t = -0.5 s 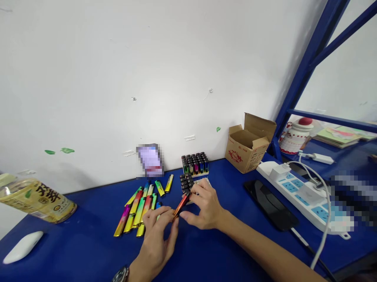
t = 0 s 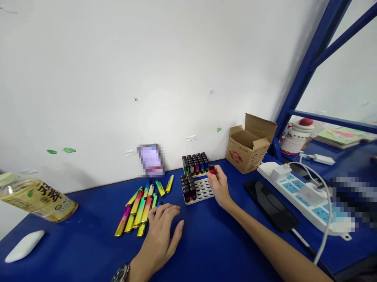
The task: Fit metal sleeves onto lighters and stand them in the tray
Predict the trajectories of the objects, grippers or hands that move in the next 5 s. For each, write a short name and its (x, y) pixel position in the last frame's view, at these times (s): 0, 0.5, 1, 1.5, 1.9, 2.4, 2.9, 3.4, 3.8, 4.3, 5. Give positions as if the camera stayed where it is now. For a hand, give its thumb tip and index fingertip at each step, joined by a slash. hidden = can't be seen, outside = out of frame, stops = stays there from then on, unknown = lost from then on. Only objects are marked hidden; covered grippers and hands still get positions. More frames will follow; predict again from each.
red-gold gradient lighter: (199, 188) (213, 175) (206, 178) (197, 178) (197, 176) (195, 178) (195, 178) (195, 178) (195, 178) (195, 178) hidden
blue gradient lighter: (159, 205) (159, 205) (165, 207) (170, 208) (174, 209) (175, 212) (180, 208) (210, 179) (211, 176) (210, 177) (199, 181)
left hand: (177, 220)/(181, 214) (178, 221)/(181, 213) (168, 207)/(169, 204) (171, 213)/(176, 204) (169, 213)/(173, 203) (174, 214)/(178, 207) (175, 220)/(177, 207) (176, 219)/(181, 213) (178, 221)/(183, 216) (179, 220)/(183, 214) (171, 209)/(172, 205)

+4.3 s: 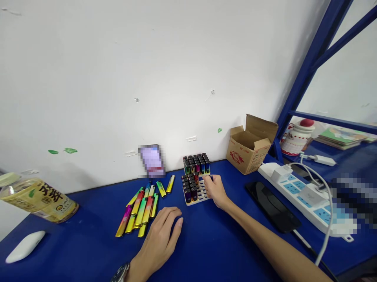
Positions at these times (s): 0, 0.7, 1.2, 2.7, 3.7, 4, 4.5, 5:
blue gradient lighter: (211, 178) (200, 181) (197, 181) hidden hidden hidden hidden hidden
green-gold gradient lighter: (161, 189) (161, 189) (161, 189) (218, 174) (212, 178) (212, 179) (208, 176) (201, 183)
red-gold gradient lighter: (147, 210) (147, 210) (147, 210) (147, 210) (147, 210) (147, 210) (162, 207) (177, 204)
left hand: (180, 221)/(184, 215) (172, 210)/(173, 206) (171, 205)/(167, 192) (187, 224)/(188, 217) (190, 226)/(191, 218) (190, 226)/(191, 217) (173, 211)/(172, 204) (175, 217)/(180, 205)
right hand: (201, 177)/(209, 185) (200, 179)/(199, 186) (198, 180)/(199, 182) (211, 175)/(209, 177) (212, 172)/(214, 181) (212, 171)/(214, 182) (205, 173)/(203, 178) (199, 181)/(199, 179)

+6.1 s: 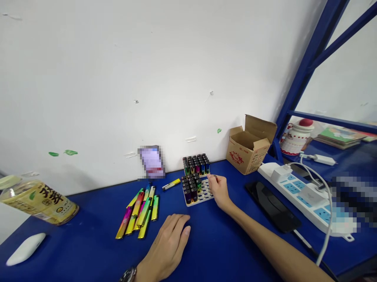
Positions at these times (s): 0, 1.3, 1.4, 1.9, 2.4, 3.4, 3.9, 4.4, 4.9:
red-gold gradient lighter: (216, 179) (207, 181) (206, 189) (203, 188) (202, 189) stops
green-gold gradient lighter: (155, 208) (155, 208) (155, 208) (169, 203) (178, 214) (216, 180) (213, 181) (213, 181) (207, 186)
green-gold gradient lighter: (144, 213) (144, 213) (144, 213) (144, 213) (144, 213) (144, 213) (144, 213) (144, 213) (160, 211)
left hand: (187, 226)/(192, 218) (188, 228)/(193, 220) (187, 226)/(191, 218) (177, 216)/(177, 207) (180, 221)/(179, 210) (188, 226)/(191, 220) (187, 225)/(191, 220) (187, 226)/(191, 220) (161, 208)/(158, 201)
right hand: (208, 174)/(214, 185) (204, 176)/(202, 179) (201, 179)/(202, 184) (199, 185)/(200, 187) (182, 216)/(188, 207) (215, 169)/(214, 183) (213, 173)/(212, 184) (213, 171)/(211, 185) (205, 177)/(203, 180)

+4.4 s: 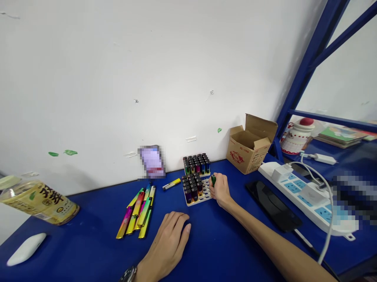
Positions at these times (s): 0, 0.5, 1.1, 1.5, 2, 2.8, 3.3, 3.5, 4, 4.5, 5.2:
green-gold gradient lighter: (213, 180) (207, 185) (204, 190) (185, 201) stops
green-gold gradient lighter: (144, 212) (160, 210) (178, 208) (176, 204) (201, 193) (197, 183) (198, 176) (198, 176) (192, 172) (202, 174) (200, 174)
left hand: (188, 225)/(191, 220) (161, 207)/(159, 201) (176, 214)/(176, 207) (173, 212)/(175, 204) (183, 223)/(183, 210) (177, 214)/(167, 193) stops
right hand: (213, 171)/(212, 185) (206, 177)/(204, 180) (206, 182)/(200, 183) (204, 184)/(201, 180) (197, 194)/(192, 192) (196, 170)/(198, 187) (196, 170)/(197, 179) (196, 170)/(197, 180) (190, 170)/(189, 174) (195, 174)/(201, 182) (194, 173)/(201, 183)

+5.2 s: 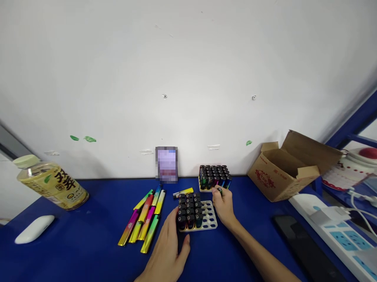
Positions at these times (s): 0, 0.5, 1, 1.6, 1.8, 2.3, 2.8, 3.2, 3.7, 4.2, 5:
green-gold gradient lighter: (219, 190) (210, 191) (207, 195) (204, 199) stops
green-gold gradient lighter: (150, 234) (150, 234) (150, 234) (160, 228) (165, 244) (152, 199) (186, 210) (187, 200) (182, 208) (183, 210) (185, 212)
red-gold gradient lighter: (145, 208) (145, 208) (145, 208) (145, 208) (145, 208) (173, 204) (205, 199) (215, 194) (212, 198) (217, 197) (220, 199)
left hand: (184, 233)/(180, 205) (184, 232)/(180, 206) (184, 233)/(180, 206) (159, 234)/(159, 231) (153, 249)/(160, 248) (152, 202)/(146, 207) (195, 207)/(196, 198) (193, 198)/(192, 210) (191, 203)/(184, 220) (191, 203)/(184, 221) (186, 217)/(191, 195)
right hand: (212, 188)/(218, 200) (208, 191)/(207, 190) (203, 195)/(203, 194) (200, 199)/(199, 199) (203, 202)/(199, 196) (214, 191)/(209, 186) (220, 186)/(208, 190) (213, 194)/(215, 202) (210, 197)/(211, 205) (211, 196)/(214, 204) (218, 199)/(215, 198)

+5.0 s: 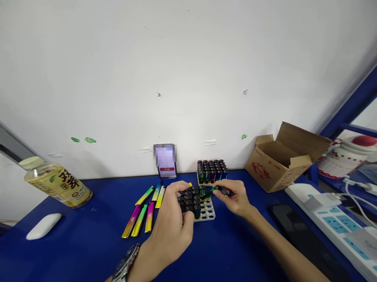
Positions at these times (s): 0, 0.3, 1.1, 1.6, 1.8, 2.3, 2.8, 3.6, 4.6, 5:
green-gold gradient lighter: (181, 202) (186, 201) (197, 205) (195, 195) (195, 199) (194, 209) (186, 203) (184, 199) (167, 189) (161, 186)
red-gold gradient lighter: (217, 191) (209, 197) (215, 194) (186, 204) (181, 200) (184, 201) (183, 204) (208, 188) (206, 198) hidden
blue-gold gradient lighter: (156, 193) (156, 193) (156, 193) (156, 193) (156, 193) (156, 193) (156, 193) (156, 193) (157, 188) (171, 188)
left hand: (183, 208)/(187, 186) (183, 208)/(191, 190) (201, 207)/(204, 196) (194, 199)/(190, 198) (193, 196)/(191, 205) (192, 197)/(186, 212) (188, 199)/(183, 216) (185, 204)/(189, 181) (158, 189)/(153, 191) (176, 188)/(165, 194)
right hand: (214, 190)/(211, 190) (218, 198)/(212, 201) (203, 195)/(208, 181) (209, 192)/(212, 181) (211, 185)/(212, 180) (207, 188)/(207, 188) (206, 189)/(207, 189) (217, 189)/(215, 189) (215, 206)/(203, 185) (197, 201)/(193, 196)

